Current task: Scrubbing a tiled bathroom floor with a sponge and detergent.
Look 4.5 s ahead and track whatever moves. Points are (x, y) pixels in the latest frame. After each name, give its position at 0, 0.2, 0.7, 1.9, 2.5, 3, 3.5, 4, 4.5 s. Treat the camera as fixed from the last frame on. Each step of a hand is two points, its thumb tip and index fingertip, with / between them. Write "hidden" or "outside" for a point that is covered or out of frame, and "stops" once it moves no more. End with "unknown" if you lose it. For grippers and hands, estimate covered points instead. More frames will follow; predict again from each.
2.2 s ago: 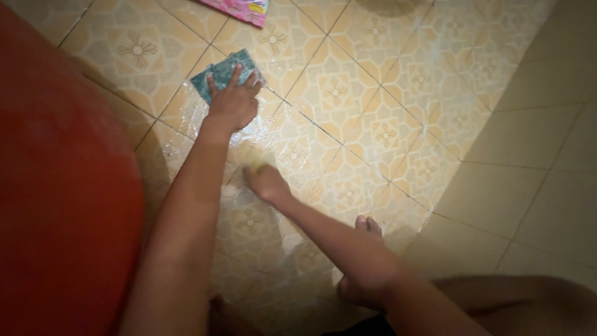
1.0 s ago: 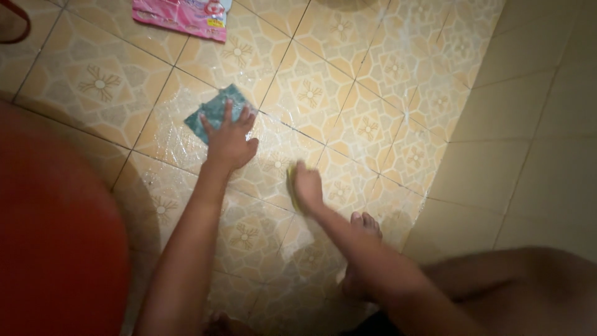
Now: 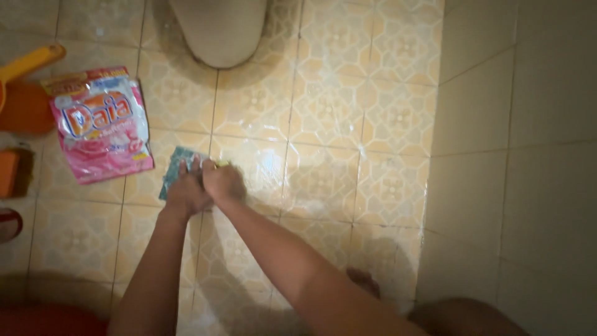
green scouring pad: (185, 174) (187, 185) (183, 187) (175, 162) (175, 159) (175, 158) (159, 174) (149, 169) (152, 170)
yellow scrub brush with green bristles: (225, 175) (232, 189) (273, 227) (269, 183) (275, 223) (246, 156) (243, 197) (246, 206) (189, 204)
left hand: (221, 189)/(213, 161) (227, 199)/(209, 169) (206, 209)/(204, 173) (205, 186)/(200, 152) (207, 184)/(202, 150) (205, 185)/(204, 150) (181, 196)/(189, 164) (174, 192)/(177, 157) (179, 192)/(182, 163)
right hand: (210, 158)/(215, 168) (209, 172)/(226, 188) (259, 216)/(272, 226) (262, 160)/(271, 172) (268, 198)/(273, 221) (228, 127)/(243, 146) (222, 189)/(242, 199) (227, 200)/(247, 206) (162, 205)/(184, 202)

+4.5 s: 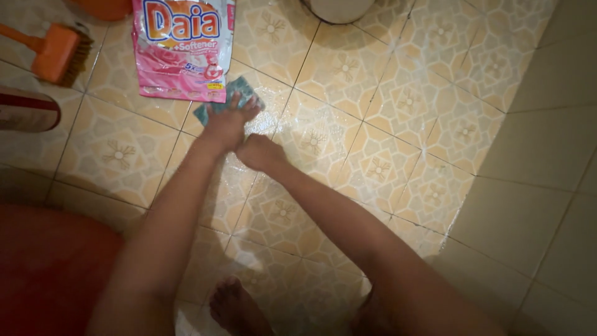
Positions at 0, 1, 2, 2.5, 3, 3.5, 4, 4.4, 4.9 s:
yellow scrub brush with green bristles: (258, 153) (282, 163) (325, 183) (262, 150) (333, 187) (287, 149) (291, 122) (299, 146) (298, 100)
left hand: (251, 138)/(260, 109) (235, 130)/(262, 108) (235, 130)/(261, 106) (236, 134)/(261, 106) (232, 131)/(260, 108) (231, 132)/(258, 112) (235, 125)/(261, 106) stops
right hand: (236, 146)/(249, 149) (262, 158)/(277, 163) (305, 172)/(318, 186) (239, 137)/(258, 147) (312, 177)/(326, 195) (271, 132)/(284, 145) (283, 101)/(290, 114) (285, 136)/(292, 140) (288, 67)/(293, 96)

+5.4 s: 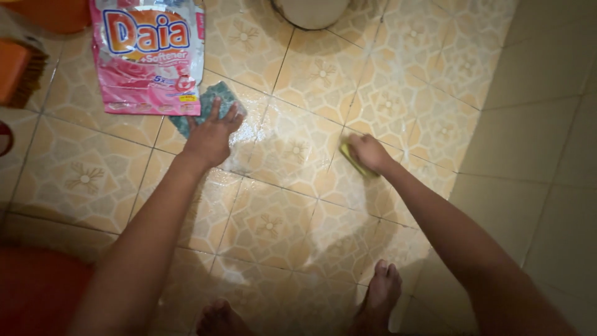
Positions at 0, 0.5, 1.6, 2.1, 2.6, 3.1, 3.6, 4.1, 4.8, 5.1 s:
green scouring pad: (208, 111) (223, 109) (221, 100) (222, 105) (220, 120) (228, 138) (244, 109) (248, 101) (301, 67) (288, 83)
yellow scrub brush with green bristles: (357, 157) (270, 103) (294, 143) (312, 214) (303, 211) (305, 198) (341, 93) (354, 88) (342, 84) (347, 78)
left hand: (220, 142)/(244, 116) (230, 133)/(256, 110) (228, 125)/(250, 100) (235, 132)/(255, 102) (239, 158)/(254, 124) (247, 178)/(260, 141) (261, 143)/(275, 116) (269, 136)/(276, 109) (316, 110)/(326, 78) (306, 124)/(313, 87)
right hand: (350, 136)/(354, 156) (248, 92)/(256, 95) (284, 111)/(299, 139) (309, 185)/(296, 200) (287, 194)/(286, 216) (316, 168)/(305, 183) (362, 52)/(348, 71) (356, 48)/(344, 74) (327, 63)/(336, 76) (332, 56)/(337, 77)

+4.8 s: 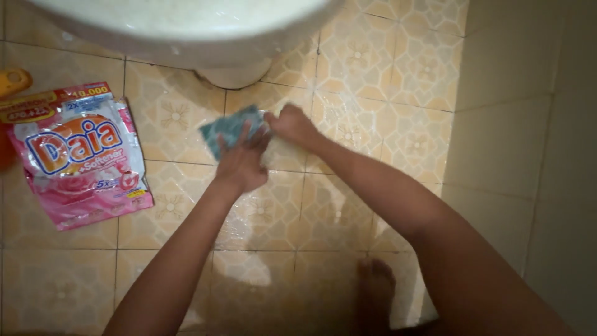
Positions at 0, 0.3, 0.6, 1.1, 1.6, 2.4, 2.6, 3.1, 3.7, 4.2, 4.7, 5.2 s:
green scouring pad: (235, 133) (227, 152) (217, 181) (209, 176) (180, 132) (176, 119) (190, 163) (156, 150) (156, 138) (156, 134) (157, 123) (158, 120)
yellow scrub brush with green bristles: (290, 128) (291, 125) (280, 158) (287, 175) (251, 134) (245, 132) (266, 180) (222, 151) (255, 163) (275, 111) (285, 114) (283, 127)
left hand: (263, 172)/(266, 134) (256, 189)/(255, 147) (252, 209)/(244, 173) (243, 211)/(237, 170) (215, 163)/(212, 122) (210, 155)/(210, 115) (218, 196)/(222, 158) (185, 179)/(182, 139) (190, 170)/(182, 130) (193, 169)/(182, 127) (192, 160)/(187, 116) (200, 156)/(190, 112)
right hand: (266, 115)/(282, 119) (266, 109)/(282, 123) (258, 150)/(264, 152) (262, 171)/(272, 177) (218, 111)/(233, 127) (212, 106)/(224, 124) (237, 172)/(254, 176) (187, 131)/(212, 134) (221, 151)/(238, 160) (247, 100)/(271, 97) (252, 101)/(272, 108) (256, 125)/(277, 125)

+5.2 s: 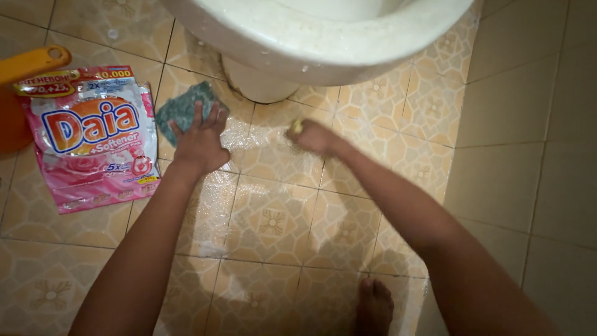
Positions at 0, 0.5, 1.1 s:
yellow scrub brush with green bristles: (308, 137) (298, 140) (252, 130)
right hand: (285, 132)/(300, 135) (279, 122)/(285, 136) (237, 135)/(254, 132)

